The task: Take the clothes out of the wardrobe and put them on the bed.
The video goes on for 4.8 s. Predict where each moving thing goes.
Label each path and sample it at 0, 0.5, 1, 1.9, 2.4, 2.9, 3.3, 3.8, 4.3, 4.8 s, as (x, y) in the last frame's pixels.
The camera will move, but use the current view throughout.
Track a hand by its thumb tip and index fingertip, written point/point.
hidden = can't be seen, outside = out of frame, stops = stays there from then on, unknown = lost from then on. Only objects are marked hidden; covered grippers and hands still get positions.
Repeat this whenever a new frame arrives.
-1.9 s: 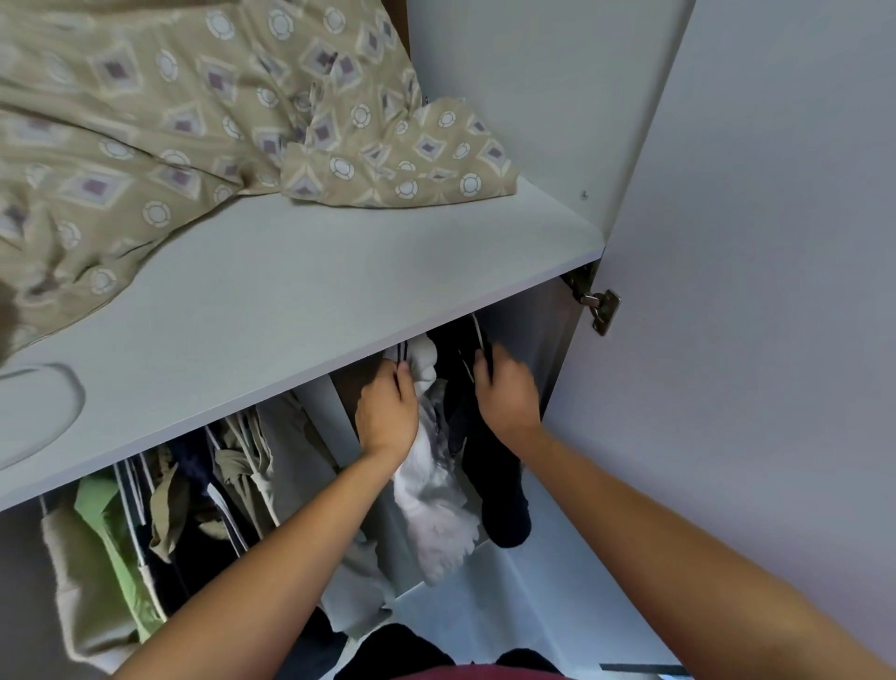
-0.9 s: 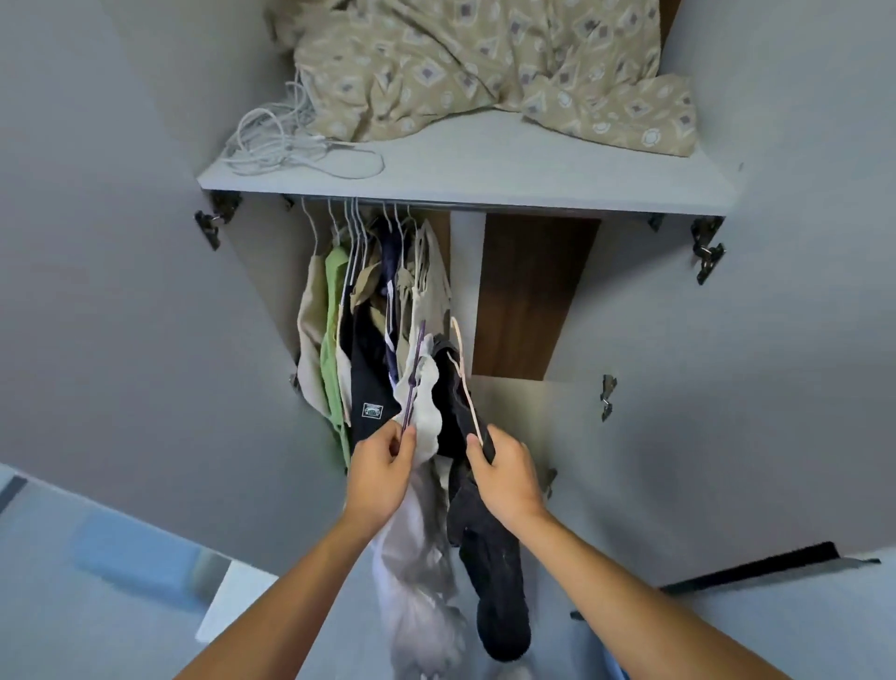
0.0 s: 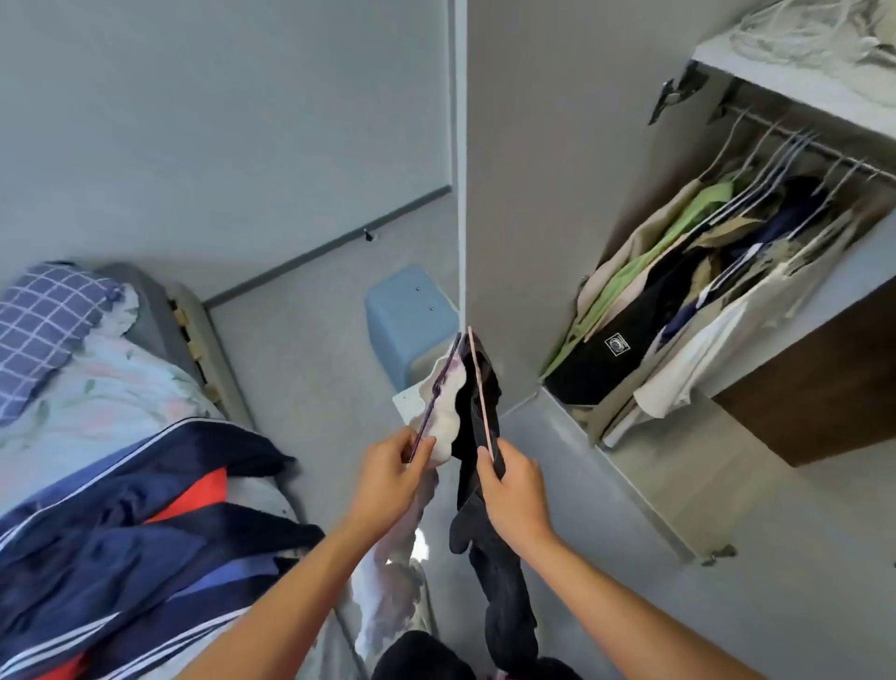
white frilly garment on purple hanger: (398, 544) (243, 572) (34, 572) (20, 476) outside (0, 665) outside outside hidden hidden
black pleated skirt on pink hanger: (489, 533) (394, 511) (292, 482) (238, 456) (180, 482) (170, 521) (182, 542) (182, 542) (182, 542) hidden
left hand: (431, 435)/(414, 465) (236, 478)/(223, 521) (87, 450)/(88, 485) (13, 468)/(15, 493) outside outside outside outside (197, 302)/(193, 276) (456, 326)/(464, 287)
right hand: (482, 449)/(487, 476) (319, 455)/(330, 479) (166, 425)/(175, 444) (91, 405)/(107, 414) (17, 526)/(34, 530) outside outside outside (222, 297)/(249, 268) (495, 342)/(530, 311)

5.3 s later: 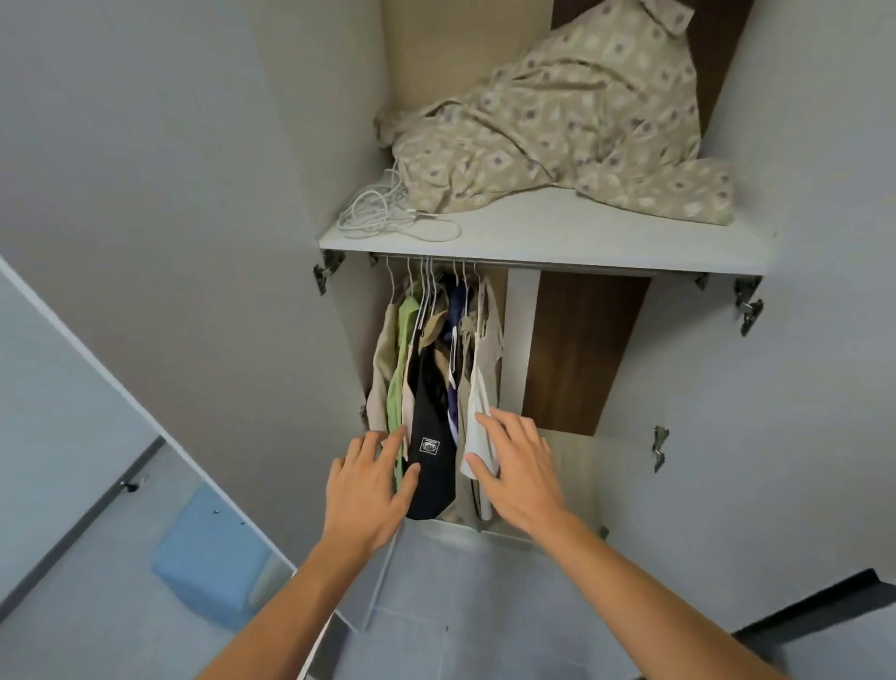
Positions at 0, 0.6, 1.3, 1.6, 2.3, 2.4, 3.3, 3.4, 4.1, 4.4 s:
brown garment with blue tag on hanger: (465, 414) (465, 414) (465, 414) (474, 404) (489, 426) (489, 430) (464, 418) (457, 433) (352, 626) outside
cream tank top on hanger: (483, 400) (483, 400) (483, 400) (506, 409) (527, 426) (526, 431) (510, 437) (505, 451) (416, 561) outside
left hand: (413, 462)/(400, 430) (439, 369)/(431, 353) (472, 357)/(459, 355) (472, 363)/(465, 351) (483, 342)/(483, 346) (485, 340)/(484, 346) (442, 372)/(442, 385) (429, 386)/(429, 400) (297, 643)/(307, 665) outside
right hand: (470, 451)/(480, 415) (480, 373)/(485, 353) (487, 348)/(486, 336) (514, 345)/(513, 331) (512, 329)/(519, 339) (515, 329)/(522, 339) (501, 368)/(504, 384) (494, 383)/(496, 398) (400, 608)/(415, 623) outside

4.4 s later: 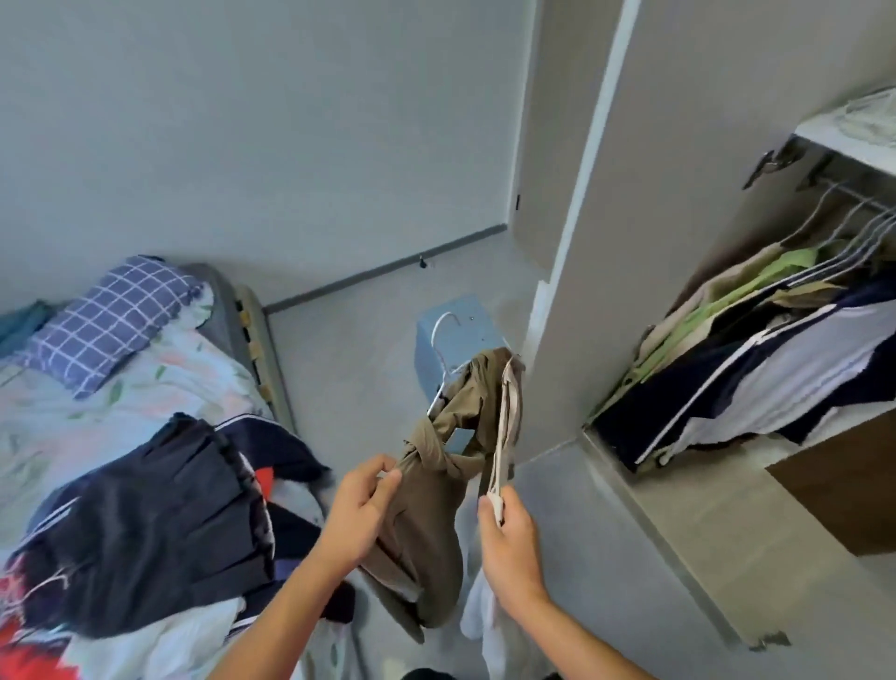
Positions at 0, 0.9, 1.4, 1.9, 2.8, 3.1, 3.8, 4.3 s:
brown garment with blue tag on hanger: (431, 491) (241, 405) (186, 440) (116, 540) (184, 615) (184, 615) (184, 615) hidden
cream tank top on hanger: (496, 498) (306, 402) (239, 387) (179, 444) (189, 490) (189, 490) (189, 490) hidden
left hand: (402, 466)/(399, 490) (171, 374)/(183, 387) (81, 426)/(92, 436) outside outside (29, 517)/(15, 521) (367, 346)/(363, 325) (590, 372)/(597, 345)
right hand: (482, 498)/(484, 518) (253, 348)/(267, 360) (159, 376)/(173, 379) (38, 469)/(48, 471) (30, 555)/(30, 543) (76, 472)/(78, 455) (406, 343)/(420, 323) (658, 409)/(692, 391)

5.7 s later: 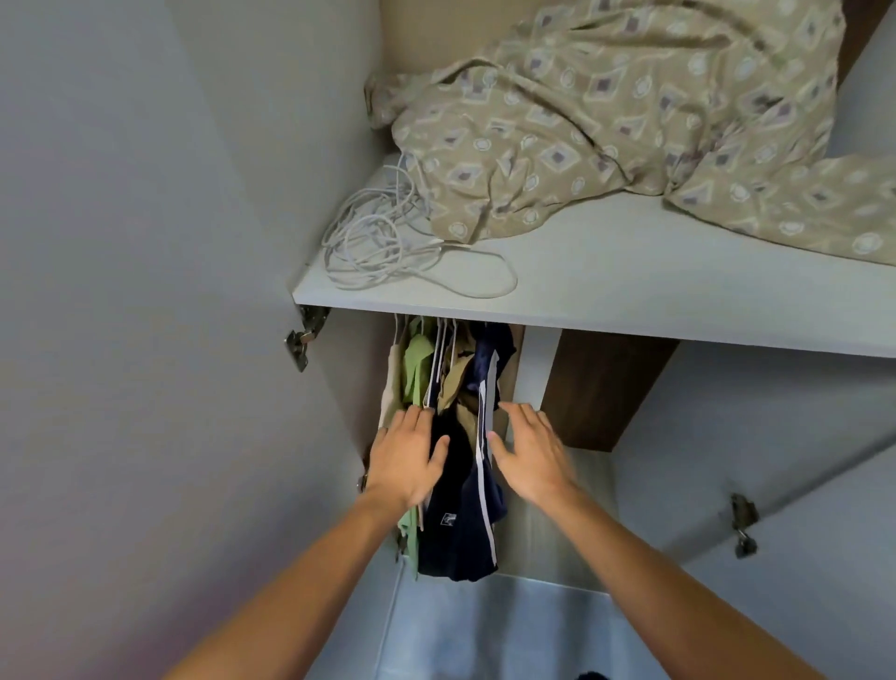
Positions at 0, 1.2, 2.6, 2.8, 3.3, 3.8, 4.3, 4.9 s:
black and tan jacket on hanger: (448, 470) (468, 464) (446, 544) (429, 583) outside outside outside outside
navy and white jacket on hanger: (484, 442) (539, 450) (543, 532) (529, 571) outside outside outside outside
left hand: (443, 434)/(428, 414) (470, 397)/(467, 404) (444, 475)/(440, 484) (430, 558)/(421, 563) outside outside unknown
right hand: (492, 431)/(502, 406) (522, 375)/(530, 392) (533, 452)/(548, 480) (520, 507)/(544, 538) outside outside outside unknown

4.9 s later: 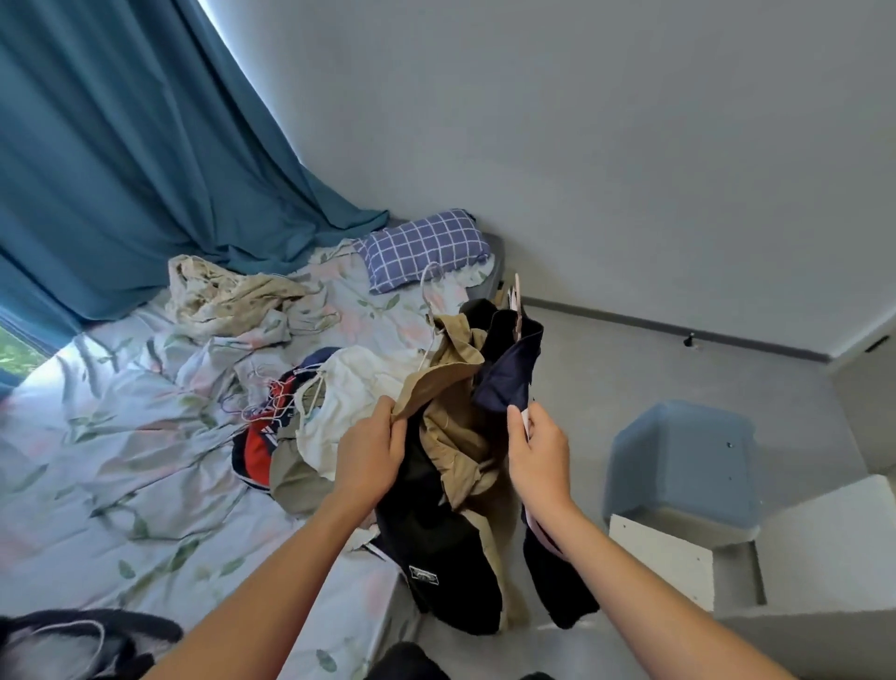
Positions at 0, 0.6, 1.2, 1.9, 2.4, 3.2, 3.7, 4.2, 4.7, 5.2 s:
black and tan jacket on hanger: (441, 477) (362, 449) (351, 492) (343, 528) (367, 557) (367, 557) (367, 557) (367, 557) hidden hidden
navy and white jacket on hanger: (525, 456) (419, 394) (395, 382) (369, 391) (362, 416) (362, 416) (362, 416) (362, 416) hidden hidden
left hand: (398, 419)/(389, 425) (298, 352)/(290, 360) (255, 377)/(251, 382) (228, 440)/(217, 433) (209, 437)/(191, 439) (354, 371)/(345, 349) (669, 453)/(659, 410) outside outside outside
right hand: (514, 409)/(518, 440) (391, 317)/(403, 338) (326, 338)/(338, 346) (268, 357)/(272, 364) (242, 378)/(244, 372) (433, 372)/(447, 351) (725, 497)/(752, 470) outside outside outside

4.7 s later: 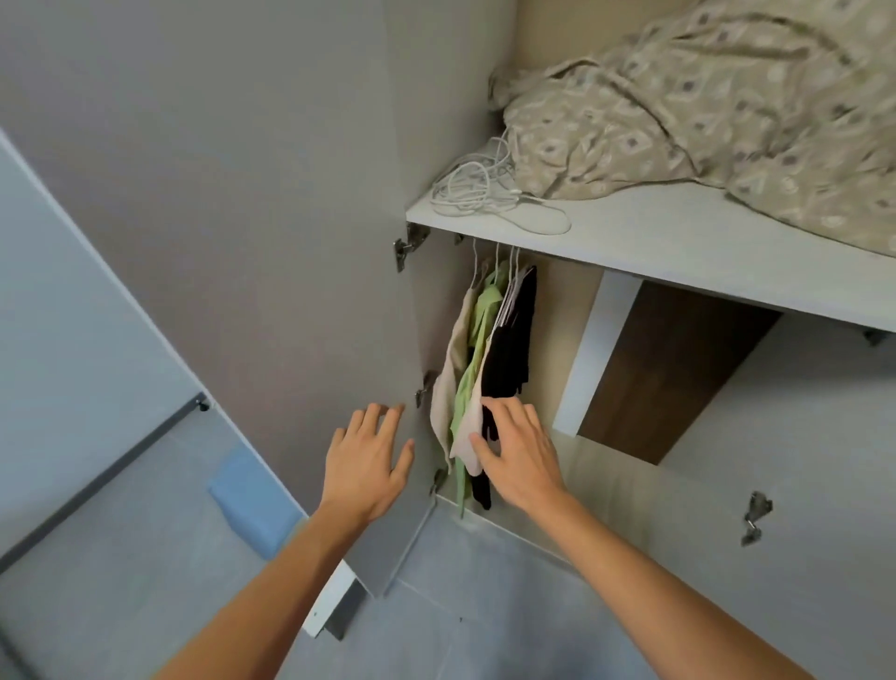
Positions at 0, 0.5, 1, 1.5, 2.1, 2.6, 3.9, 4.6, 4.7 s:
pale pink top on hanger: (472, 414) (472, 414) (472, 414) (472, 414) (472, 414) (500, 418) (484, 411) (449, 513) (431, 550)
black top on white hanger: (510, 351) (510, 351) (510, 351) (510, 351) (524, 370) (531, 373) (524, 373) (503, 518) (486, 553)
left hand: (409, 440)/(396, 414) (454, 384)/(442, 369) (477, 353)/(475, 345) (497, 349)/(489, 349) (502, 354)/(484, 355) (505, 355)/(492, 353) (491, 331)/(486, 346) (435, 487)/(438, 508) (410, 530)/(415, 558)
right hand: (475, 434)/(484, 402) (513, 382)/(518, 357) (501, 344)/(498, 328) (514, 347)/(507, 338) (529, 348)/(530, 341) (540, 352)/(543, 349) (536, 340)/(532, 361) (500, 492)/(497, 496) (480, 528)/(483, 537)

